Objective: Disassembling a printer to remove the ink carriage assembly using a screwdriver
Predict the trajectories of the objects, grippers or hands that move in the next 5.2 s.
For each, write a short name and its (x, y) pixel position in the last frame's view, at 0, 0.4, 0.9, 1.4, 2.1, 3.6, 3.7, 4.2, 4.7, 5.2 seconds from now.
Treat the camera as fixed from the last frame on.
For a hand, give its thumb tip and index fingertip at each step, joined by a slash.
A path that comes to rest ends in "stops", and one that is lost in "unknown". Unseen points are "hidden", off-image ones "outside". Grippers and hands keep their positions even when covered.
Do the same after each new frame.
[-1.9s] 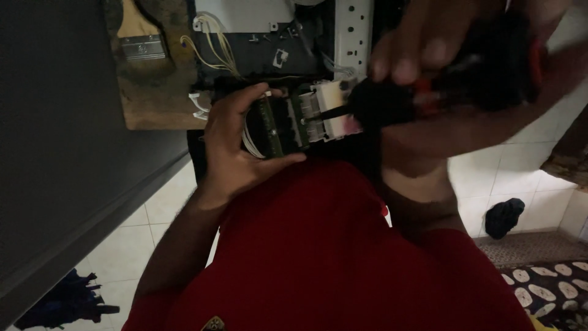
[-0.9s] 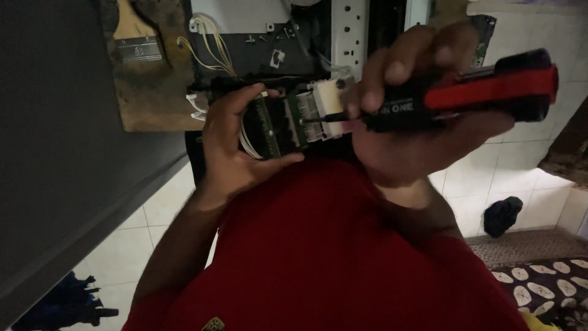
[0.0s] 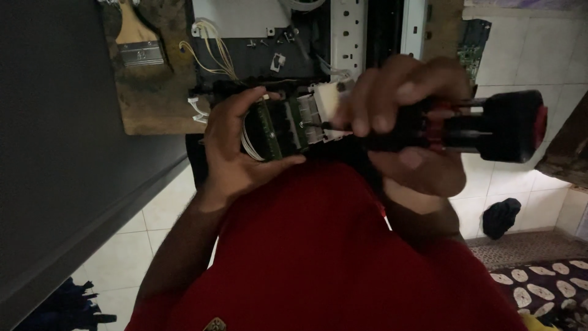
black and red multi-bit screwdriver: (441, 126) (449, 124) (461, 116) (583, 49) (436, 15) stops
right hand: (393, 147)/(404, 102) (401, 137)/(406, 112) (415, 128)/(421, 102) outside (429, 38)/(453, 10) (299, 131)/(295, 122) (302, 128)/(296, 124) (302, 85)/(308, 78) (262, 51)/(261, 51) (308, 84)/(301, 16)

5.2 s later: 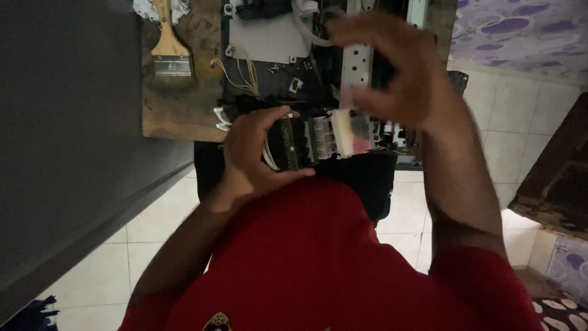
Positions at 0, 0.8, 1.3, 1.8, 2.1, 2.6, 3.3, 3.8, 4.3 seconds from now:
ink carriage assembly with translucent damper: (310, 139) (300, 138) (299, 136) (309, 131) (312, 130) (314, 129) (306, 130) (303, 126) (305, 130)
small green circuit board: (311, 139) (316, 145) (319, 149) (314, 181) (320, 174) (322, 173) (316, 180) stops
clear plastic contact holder: (323, 137) hidden hidden (322, 129) (323, 130) (319, 133) (341, 135) (355, 136) (366, 67)
left hand: (313, 172)/(287, 108) (304, 165)/(275, 105) (305, 166)/(276, 102) (308, 162)/(280, 102) (308, 162)/(281, 98) (309, 156)/(290, 92) (301, 142)/(298, 98) (297, 143)/(295, 98) (298, 148)/(291, 98)
right hand: (330, 98)/(330, 43) (315, 159)/(296, 106) (310, 153)/(312, 120) (303, 193)/(324, 169) (336, 200)/(342, 186) (344, 148)/(347, 147) (330, 147)/(331, 152) (366, 131)/(355, 133) (366, 71)/(369, 62)

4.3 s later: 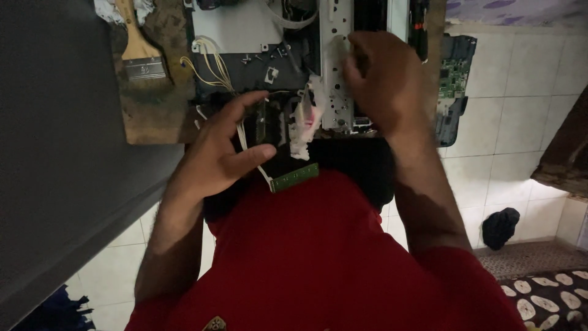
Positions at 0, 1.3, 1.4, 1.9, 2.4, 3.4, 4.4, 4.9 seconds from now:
ink carriage assembly with translucent damper: (280, 125) (291, 125) (293, 125) (292, 119) (279, 131) (263, 114) stops
small green circuit board: (295, 177) (323, 161) (332, 154) (332, 147) (323, 158) (276, 147) (263, 160) (265, 157)
left hand: (271, 145)/(264, 91) (269, 164)/(269, 85) (264, 175)/(257, 83) (244, 183)/(241, 188) (289, 176)/(290, 156) (247, 148)/(248, 128) (252, 153)/(246, 125) (251, 153)/(249, 136)
right hand: (342, 53)/(345, 42) (298, 163)/(323, 93) (302, 160)/(328, 90) (306, 152)/(332, 86) (297, 165)/(338, 88) (312, 153)/(333, 99) (428, 58)/(447, 44) (436, 48)/(425, 51)

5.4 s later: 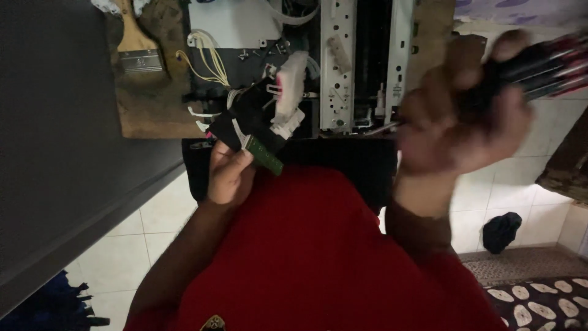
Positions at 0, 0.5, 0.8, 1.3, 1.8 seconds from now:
black and red multi-bit screwdriver: (510, 81) (418, 54) stops
right hand: (507, 95)/(499, 59) (460, 71)/(371, 36) (443, 74)/(370, 27) (448, 81)/(375, 34) (446, 76)/(374, 38)

